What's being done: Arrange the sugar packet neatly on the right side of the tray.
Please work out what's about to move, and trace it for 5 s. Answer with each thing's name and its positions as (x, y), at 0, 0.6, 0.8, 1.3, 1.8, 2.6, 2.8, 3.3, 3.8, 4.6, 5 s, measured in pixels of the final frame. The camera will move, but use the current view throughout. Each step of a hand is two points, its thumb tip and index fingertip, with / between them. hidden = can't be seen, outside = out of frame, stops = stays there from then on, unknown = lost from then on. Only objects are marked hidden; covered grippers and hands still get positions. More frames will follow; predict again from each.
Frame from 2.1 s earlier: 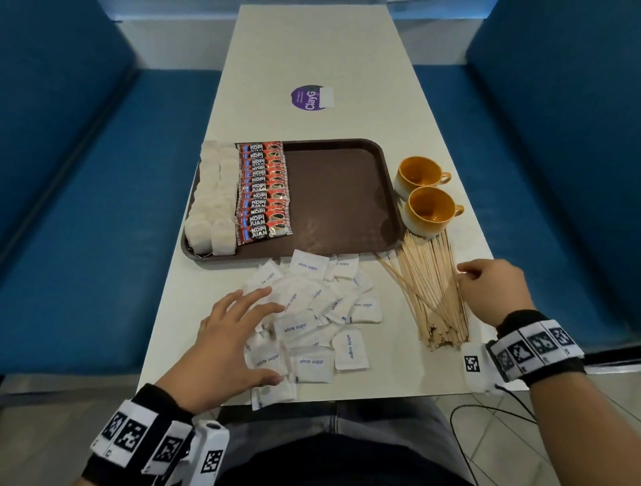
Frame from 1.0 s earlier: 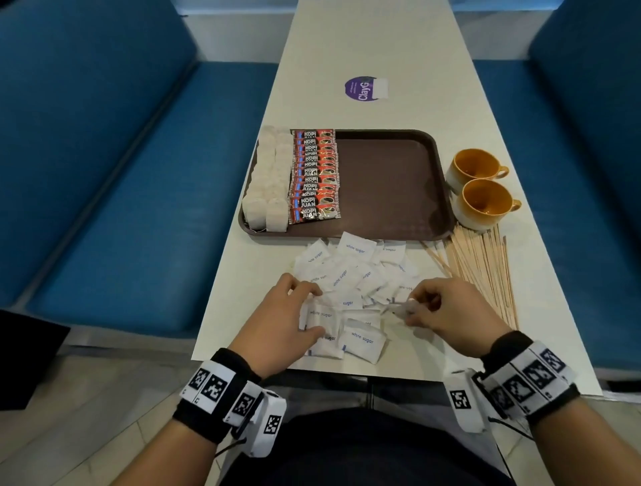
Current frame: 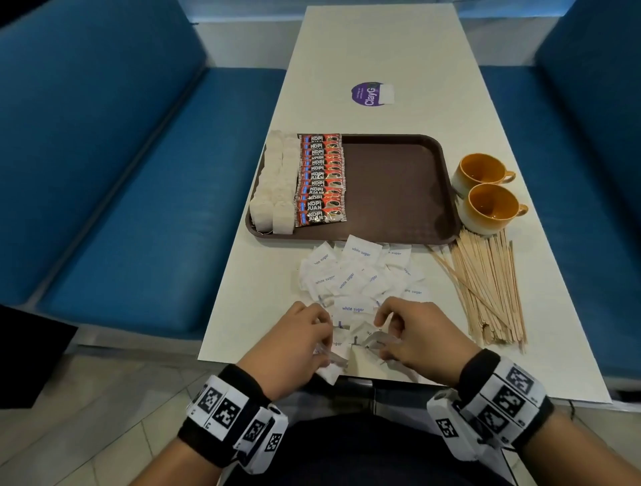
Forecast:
bunch of white sugar packets: (330, 356) (340, 356) (341, 357) (349, 347) (346, 337) (342, 321) (304, 299) (302, 326) (290, 329) (289, 297) (334, 271)
left hand: (334, 357)/(332, 347) (335, 355)/(335, 349) (338, 354)/(337, 349) (346, 334)/(348, 333) (338, 341)/(344, 340) (345, 335)/(353, 327) (304, 303)/(311, 282) (301, 327)/(305, 323) (292, 327)/(295, 325) (281, 291)/(281, 296) (321, 281)/(335, 258)
right hand: (380, 351)/(378, 327) (386, 341)/(399, 332) (396, 330)/(398, 313) (386, 315)/(390, 312) (361, 304)/(367, 301) (376, 298)/(381, 283) (395, 282)/(395, 252) (368, 310)/(362, 296) (353, 331)/(325, 316) (354, 325)/(351, 312) (340, 266)/(348, 250)

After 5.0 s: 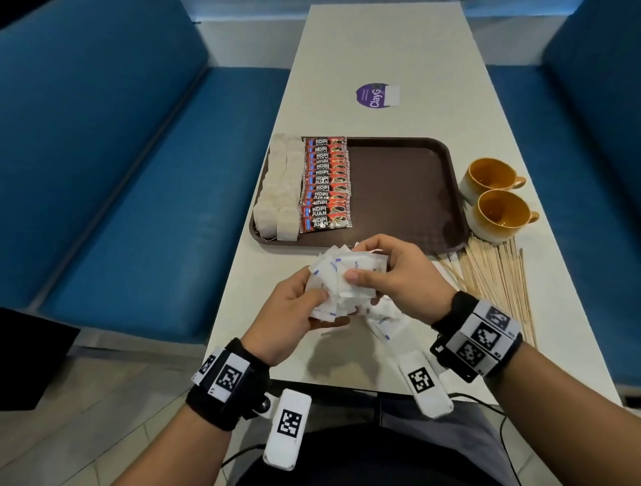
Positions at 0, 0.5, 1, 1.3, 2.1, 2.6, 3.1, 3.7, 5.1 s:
bunch of white sugar packets: (340, 282) (343, 285) (324, 284) (276, 290) (266, 298) (266, 295) (328, 276) (329, 242) (313, 234)
white sugar packet: hidden hidden hidden hidden hidden hidden hidden (352, 227) (361, 146)
loose heap of white sugar packets: (384, 317) (384, 317) (384, 317) (357, 292) (340, 296) (344, 297) (378, 309) stops
left hand: (327, 291)/(341, 268) (343, 276)/(349, 265) (325, 268)/(333, 256) (273, 272)/(283, 270) (275, 294)/(280, 278) (275, 290)/(278, 276) (323, 277)/(340, 257) (337, 237)/(342, 222) (324, 227)/(322, 223)
right hand: (347, 277)/(355, 260) (349, 283)/(351, 242) (369, 261)/(367, 258) (364, 274)/(370, 254) (330, 302)/(322, 270) (337, 294)/(346, 281) (347, 276)/(347, 261) (368, 224)/(370, 218) (366, 134)/(372, 125)

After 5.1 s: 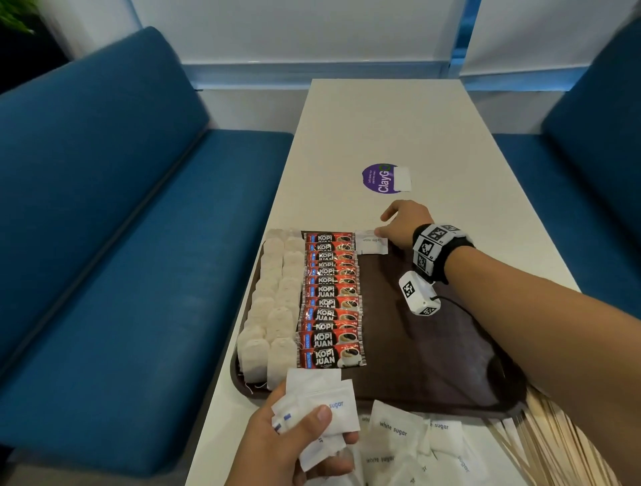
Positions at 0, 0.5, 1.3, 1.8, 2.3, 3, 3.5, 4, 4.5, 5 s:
bunch of white sugar packets: (317, 411) (316, 418) (314, 444) (302, 431) (306, 415) (308, 412) (312, 429) outside outside outside
white sugar packet: hidden hidden (376, 424) (393, 318) (374, 249) stops
white sugar packet: hidden hidden hidden hidden hidden hidden hidden (358, 479) (392, 471) (382, 463)
left hand: (334, 417)/(328, 376) (342, 426)/(335, 381) (353, 465)/(343, 397) (314, 411)/(324, 380) (321, 397)/(322, 368) (341, 430)/(331, 377) (345, 462)/(344, 392) outside/(359, 437) (354, 484)/(375, 460) (347, 471)/(364, 446)
right hand: (377, 231)/(384, 221) (380, 300)/(383, 293) (407, 475)/(399, 428) (414, 334)/(413, 309) (383, 256)/(387, 246) (380, 245)/(387, 242) (356, 376)/(355, 362) outside/(357, 471) (414, 482)/(409, 445) outside/(404, 440)

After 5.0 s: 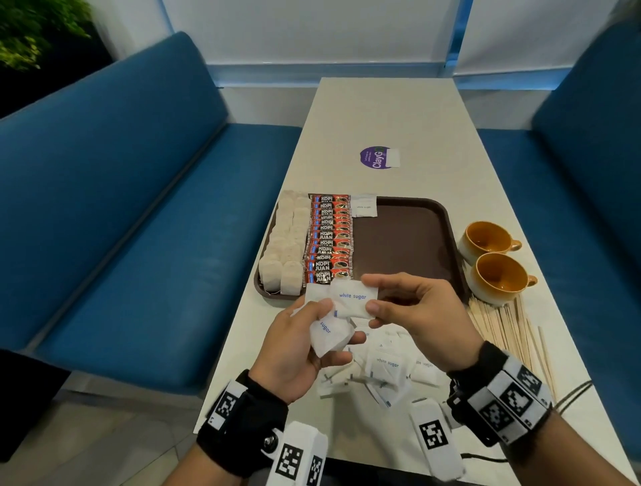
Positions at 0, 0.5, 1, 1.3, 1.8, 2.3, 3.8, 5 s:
bunch of white sugar packets: (327, 323) (322, 318) (306, 299) (310, 297) (315, 299) (315, 298) (324, 324) (306, 305)
white sugar packet: (354, 299) (348, 305) (370, 224) (365, 207) stops
white sugar packet: hidden hidden hidden hidden hidden hidden (354, 302) (368, 241)
left hand: (331, 301)/(344, 294) (332, 288)/(345, 291) (312, 290)/(318, 280) (316, 292)/(323, 281) (322, 294)/(329, 282) (323, 308)/(331, 282) (339, 308)/(345, 301) (313, 305)/(322, 290)
right hand: (372, 306)/(367, 283) (359, 316)/(354, 292) (380, 234)/(380, 220) (374, 215)/(374, 205) (369, 217)/(369, 212) (370, 199)/(367, 198) (366, 315)/(364, 289) (381, 248)/(379, 229)

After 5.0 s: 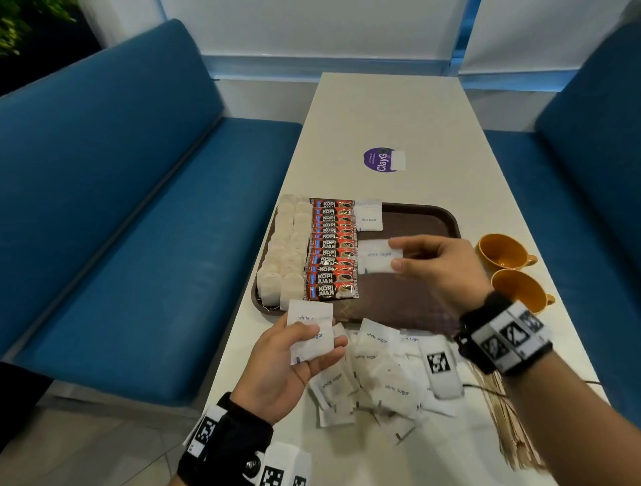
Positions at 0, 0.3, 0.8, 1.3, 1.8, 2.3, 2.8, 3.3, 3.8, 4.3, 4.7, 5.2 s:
bunch of white sugar packets: (311, 329) (308, 322) (310, 328) (310, 323) (323, 336) (329, 360) (320, 356) (307, 340) (303, 327) (304, 320) stops
white sugar packet: (379, 257) (379, 227) (371, 228) stops
white sugar packet: hidden hidden hidden hidden hidden (369, 351) (371, 350) (365, 357) (393, 249) (373, 234) stops
left hand: (319, 330)/(327, 311) (316, 338)/(324, 304) (317, 342)/(322, 312) (321, 332)/(323, 304) (337, 335)/(339, 314) (351, 351)/(356, 338) (347, 350)/(342, 339) (335, 330)/(330, 321) (314, 340)/(322, 316) (316, 330)/(320, 306) (318, 331)/(321, 307) (321, 330)/(325, 308)
right hand: (393, 266)/(391, 245) (388, 234)/(387, 219) (378, 233)/(376, 224) (382, 221)/(381, 216) (368, 308)/(365, 294) (380, 368)/(377, 343) (385, 367)/(386, 329) (382, 372)/(377, 342) (400, 259)/(401, 242) (378, 238)/(378, 228) (375, 240)/(376, 232) (368, 228)/(367, 223)

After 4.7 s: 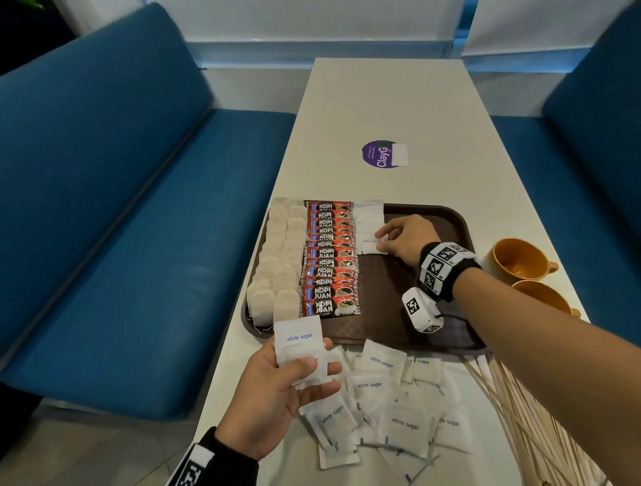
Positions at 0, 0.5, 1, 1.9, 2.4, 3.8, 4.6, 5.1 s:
bunch of white sugar packets: (301, 349) (303, 351) (324, 391) (311, 407) (289, 393) (303, 365) (305, 375) (305, 399)
white sugar packet: hidden hidden hidden (359, 413) (347, 393) (373, 252) (375, 267) (375, 267)
left hand: (315, 361)/(318, 332) (318, 365)/(322, 336) (346, 401)/(351, 369) (346, 423)/(343, 384) (330, 398)/(333, 362) (313, 355)/(321, 346) (309, 384)/(327, 359) (323, 401)/(327, 376)
right hand: (377, 246)/(377, 238) (370, 243)/(368, 237) (361, 407)/(356, 382) (376, 380)/(371, 380) (363, 406)/(360, 373) (379, 259)/(377, 248) (362, 319)/(358, 311) (352, 404)/(352, 398)

